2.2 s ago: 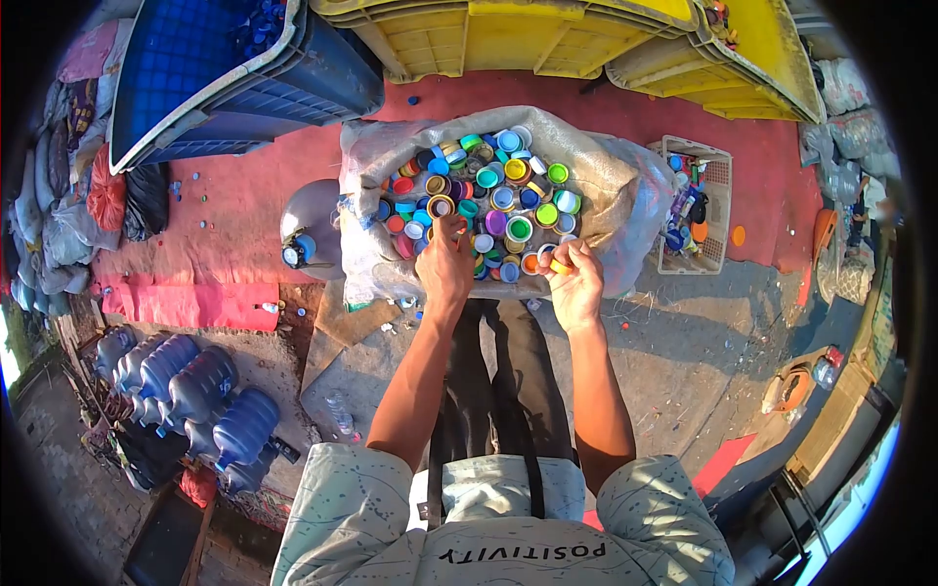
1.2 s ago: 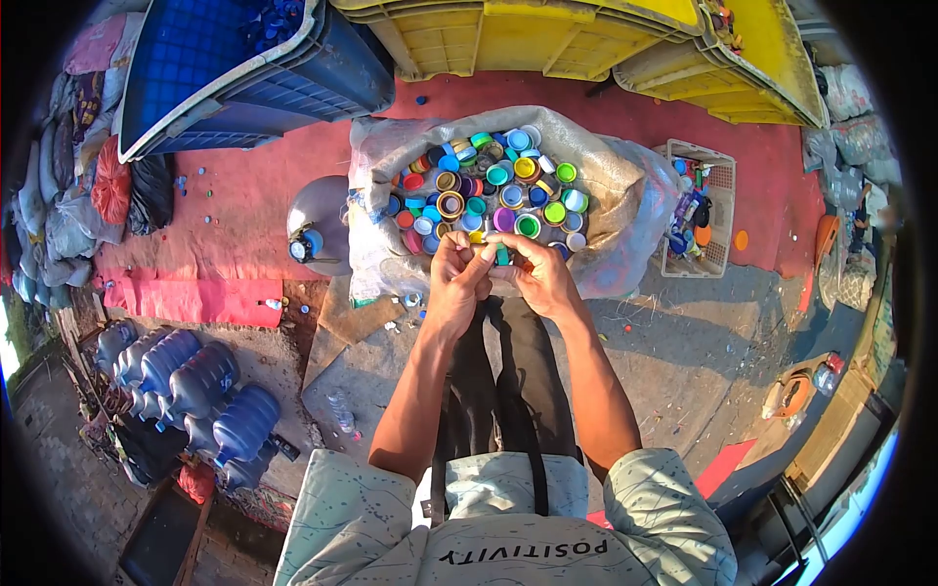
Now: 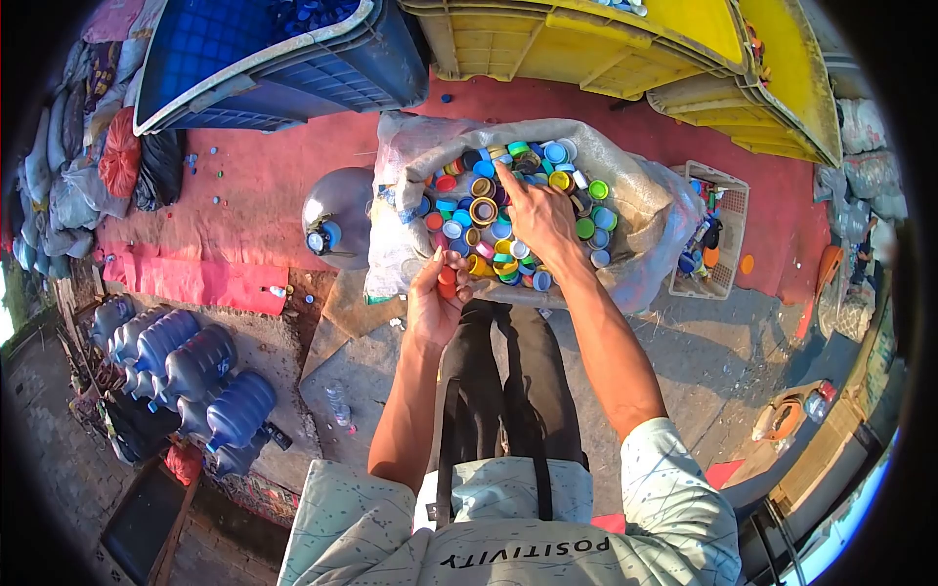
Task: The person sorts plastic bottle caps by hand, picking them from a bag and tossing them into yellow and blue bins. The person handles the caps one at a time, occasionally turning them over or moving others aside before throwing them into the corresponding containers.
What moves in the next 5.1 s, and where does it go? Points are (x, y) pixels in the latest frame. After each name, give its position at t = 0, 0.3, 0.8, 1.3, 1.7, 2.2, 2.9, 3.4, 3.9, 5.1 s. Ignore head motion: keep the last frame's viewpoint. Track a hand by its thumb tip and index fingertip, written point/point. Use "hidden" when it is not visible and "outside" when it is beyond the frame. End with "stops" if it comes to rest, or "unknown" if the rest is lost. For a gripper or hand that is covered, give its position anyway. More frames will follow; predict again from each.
orange bottle caps: hidden hidden hidden (562, 304) (566, 313) (607, 338) hidden hidden hidden hidden
red-orange bottle caps: (447, 281) (443, 272) (451, 273) (476, 290) (498, 306) (528, 327) hidden hidden hidden hidden
teal-green bottle cap: (573, 240) (573, 240) (573, 240) (573, 240) (573, 240) (573, 240) (573, 240) (573, 240) (573, 240) (656, 304)
left hand: (436, 255)/(451, 258) (434, 242)/(447, 245) (443, 241)/(455, 243) (448, 193)/(434, 183) (460, 183)/(441, 186) (534, 292)/(545, 280) unknown
right hand: (519, 203)/(502, 163) (521, 204)/(508, 163) (534, 201)/(538, 177) (579, 279)/(558, 272) (586, 291)/(561, 279) (644, 316)/(622, 309) unknown

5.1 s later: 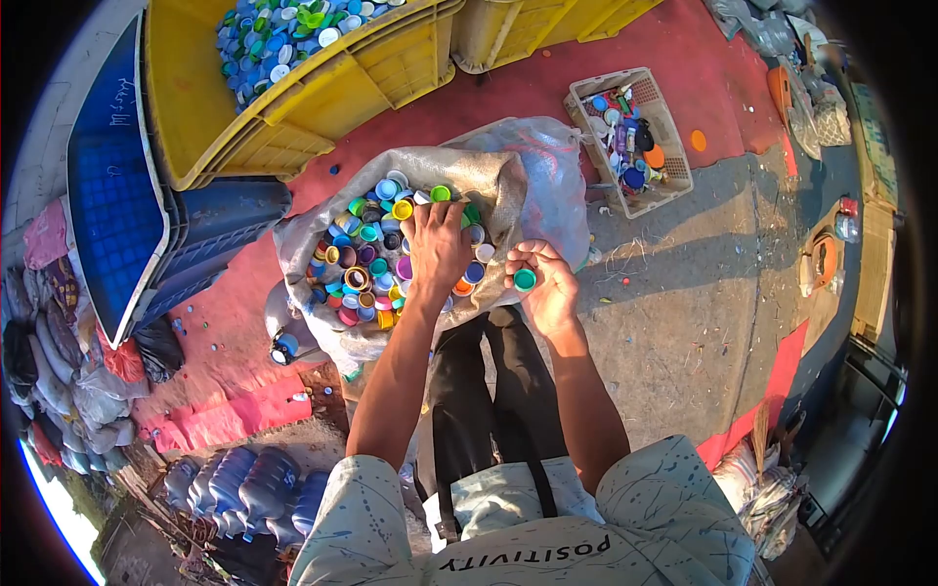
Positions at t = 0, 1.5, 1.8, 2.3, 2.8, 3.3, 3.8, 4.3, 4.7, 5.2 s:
teal-green bottle cap: (523, 278) (528, 274) (524, 308) (518, 290) (511, 291) (506, 294) (499, 305) (491, 318) (484, 330) (462, 383)
green bottle cap: hidden (508, 257) (517, 295) (513, 274) (508, 275) (502, 277) (496, 286) (488, 296) (481, 305) (460, 354)
lime-green bottle caps: hidden hidden hidden hidden hidden hidden (433, 270) (405, 309) (366, 360) (400, 383)
left hand: (466, 231)/(459, 204) (456, 260)/(442, 232) (454, 252)/(441, 222) (454, 248)/(440, 224) (469, 256)/(442, 239) (458, 269)/(442, 243) (450, 272)/(428, 257) (388, 298)/(402, 289) (339, 350)/(357, 319) (358, 363)/(391, 353)
right hand: (544, 257)/(527, 247) (526, 249)/(510, 242) (541, 272)/(522, 285) (535, 245)/(519, 264) (528, 247)/(513, 264) (516, 252)/(505, 269) (466, 276)/(474, 265) (443, 292)/(447, 245) (493, 272)/(459, 281) (462, 335)/(442, 335)

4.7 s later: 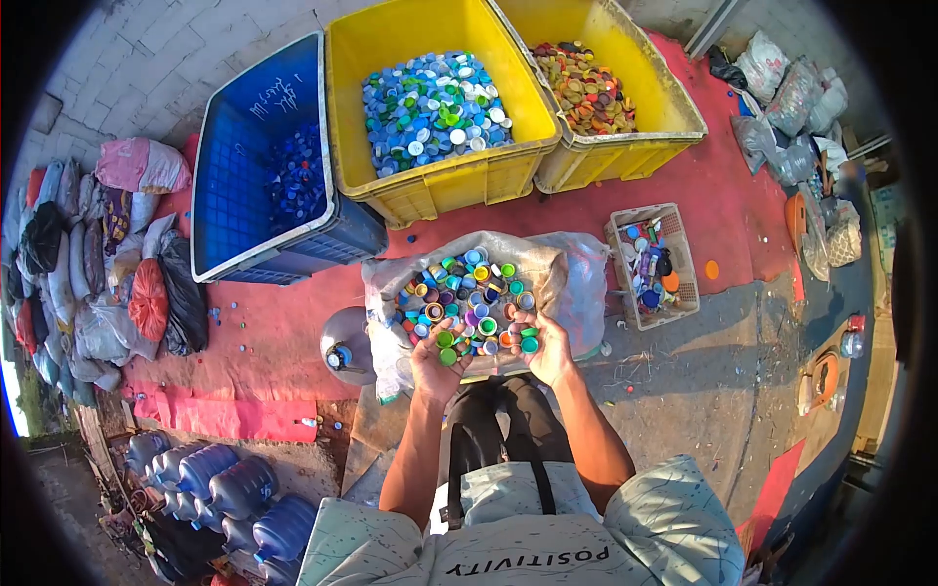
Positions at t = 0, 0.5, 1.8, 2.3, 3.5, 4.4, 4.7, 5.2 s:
teal-green bottle cap: (529, 344) (505, 379) hidden hidden hidden hidden hidden hidden
green bottle cap: (529, 333) (507, 365) hidden hidden hidden hidden hidden hidden
lime-green bottle caps: (447, 349) (458, 378) hidden hidden hidden hidden hidden hidden
pale blue bottle caps: hidden hidden hidden hidden (525, 332) (483, 296) (469, 285) (522, 332)
left hand: (433, 335)/(449, 321) (434, 355)/(461, 353) (448, 431)/(458, 433) (448, 400)/(453, 403) (475, 307)/(471, 288) (425, 352)/(429, 355) (447, 335)/(443, 337) (475, 285)/(458, 278)
right hand: (541, 312)/(519, 316) (513, 349)/(499, 349) (483, 326)/(495, 318) (477, 310)/(497, 302) (526, 319)/(522, 316) (447, 291)/(460, 265) (460, 289)/(474, 268) (524, 317)/(520, 309)

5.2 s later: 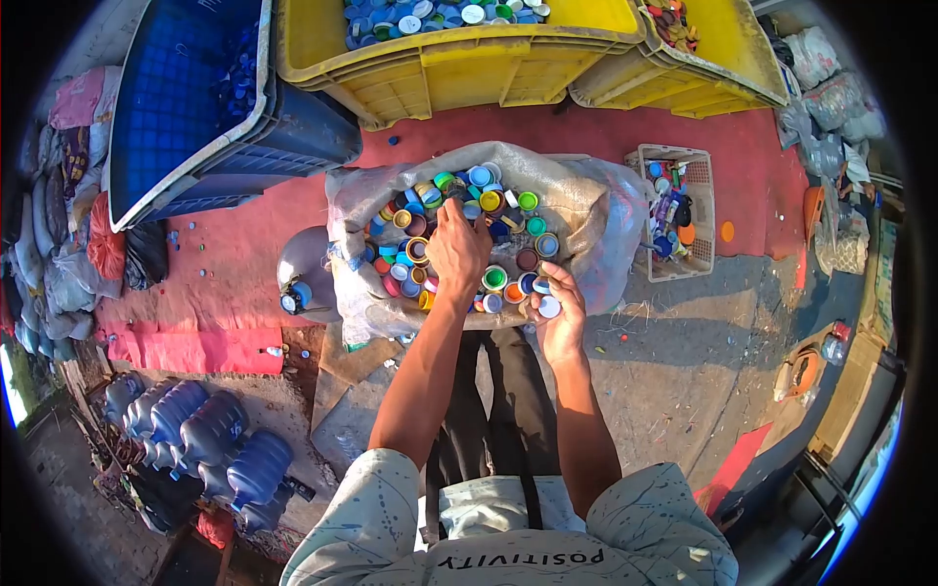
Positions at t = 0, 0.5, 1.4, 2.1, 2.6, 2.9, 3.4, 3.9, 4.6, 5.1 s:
pale blue bottle caps: (547, 300) (550, 298) (533, 363) hidden hidden hidden hidden hidden hidden hidden
purple bottle cap: hidden hidden hidden hidden hidden hidden (472, 273) (470, 270) (532, 298) (495, 294)
magenta bottle cap: hidden hidden hidden hidden hidden hidden hidden (445, 286) (433, 285) (368, 353)
left hand: (483, 220)/(459, 208) (483, 217)/(460, 208) (461, 346)/(471, 343) (173, 17)/(344, 7) (377, 339)/(387, 362) (401, 384)/(413, 405) (423, 398)/(431, 401) (422, 345)/(415, 342) (436, 292)/(422, 269) (360, 343)/(363, 339)
right hand: (554, 281)/(547, 266) (556, 281)/(549, 263) (545, 348)/(524, 332) (762, 117)/(731, 100) (567, 315)/(566, 295) (532, 316)/(533, 303) (485, 296)/(489, 269) (471, 282)/(470, 244) (550, 281)/(538, 284) (414, 300)/(402, 275)

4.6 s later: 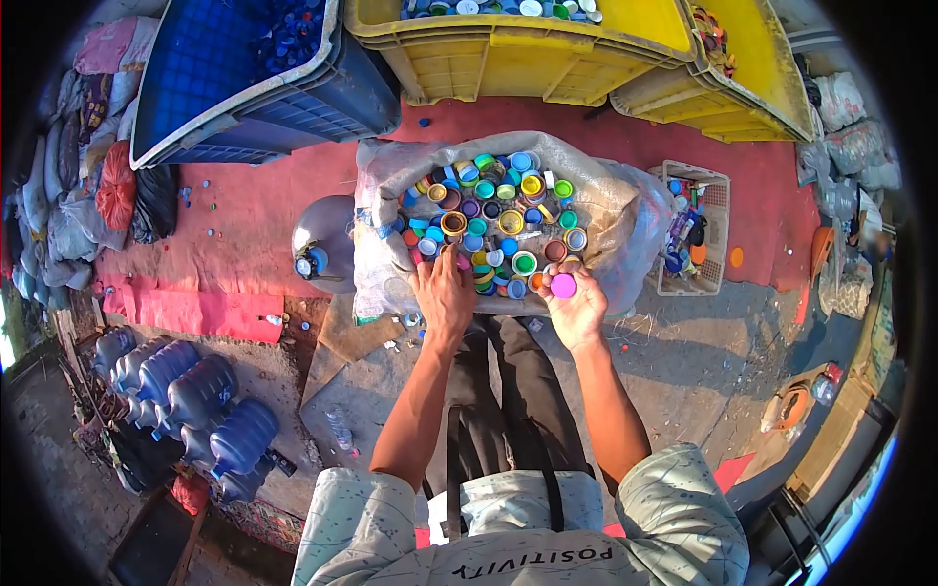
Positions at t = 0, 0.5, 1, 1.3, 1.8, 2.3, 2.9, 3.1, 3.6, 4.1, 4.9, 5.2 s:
purple bottle cap: (563, 286) (528, 276) (491, 267) (467, 261) (535, 302) (647, 117) hidden hidden hidden hidden hidden hidden
magenta bottle cap: (463, 262) (391, 322) (385, 326) (394, 308) (451, 292) (526, 65) hidden hidden hidden hidden hidden hidden
pinkish-red bottle cap: (418, 259) (418, 259) (440, 256) (455, 255) (527, 284) (554, 97) (499, 11) stops
white bottle cap: hidden hidden hidden hidden hidden hidden hidden hidden hidden (530, 254) (503, 305) (456, 336)
left hand: (465, 270)/(454, 245) (382, 312)/(386, 307) (375, 309)/(381, 306) (381, 294)/(394, 288) (436, 271)/(453, 268) (436, 36)/(517, 56) (413, 293)/(427, 311) (467, 324)/(465, 322) (527, 294)/(526, 261) (528, 258)/(533, 250) (493, 295)/(508, 269) (446, 313)/(458, 322)
right hand: (582, 272)/(569, 273) (443, 274)/(435, 247) (422, 268)/(406, 241) (444, 268)/(443, 245) (558, 282)/(537, 265) (699, 154)/(662, 98) (601, 328)/(602, 322) (582, 358)/(588, 349) (565, 377)/(569, 366) (574, 338)/(576, 328) (553, 287)/(556, 273) (523, 273)/(531, 251)

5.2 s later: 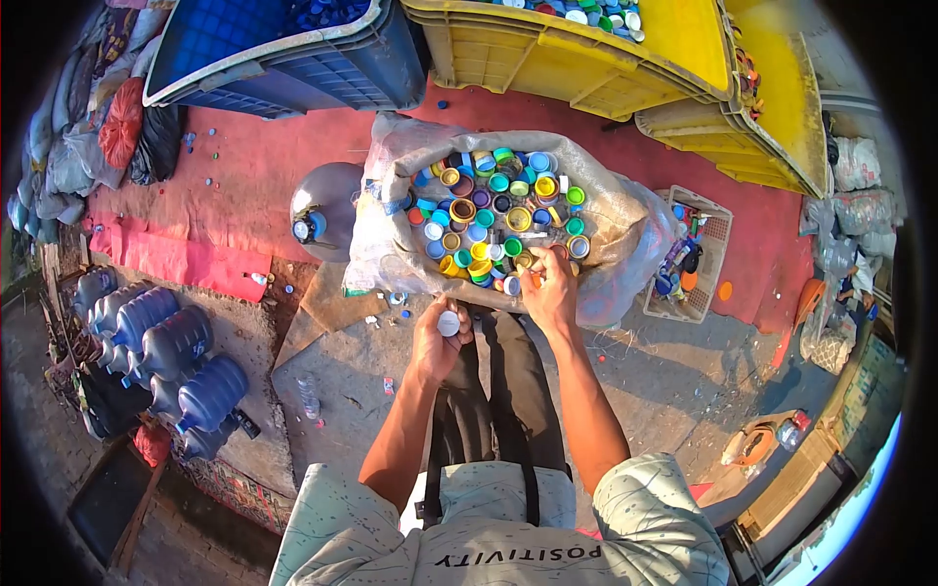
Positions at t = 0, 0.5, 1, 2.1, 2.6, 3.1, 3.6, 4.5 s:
white bottle cap: (448, 324) hidden hidden hidden hidden (449, 292) (419, 300) (441, 329)
small white bottle cap: hidden hidden hidden hidden hidden (454, 252) (418, 262) (447, 275)
white and blue bottle caps: hidden hidden hidden (610, 229) (590, 296) (560, 284) (552, 287) (530, 294)
left hand: (442, 298)/(452, 309) (434, 240)/(414, 220) (442, 238)/(427, 227) (469, 254)/(462, 261) (502, 254)/(484, 254) (455, 255)/(457, 260) (420, 261)/(424, 262) (438, 282)/(455, 261)
right hand: (524, 272)/(535, 251) (499, 261)/(511, 238) (516, 261)/(526, 240) (610, 231)/(611, 212) (602, 290)/(596, 278) (557, 258)/(557, 260) (479, 253)/(492, 235) (556, 301)/(535, 258)

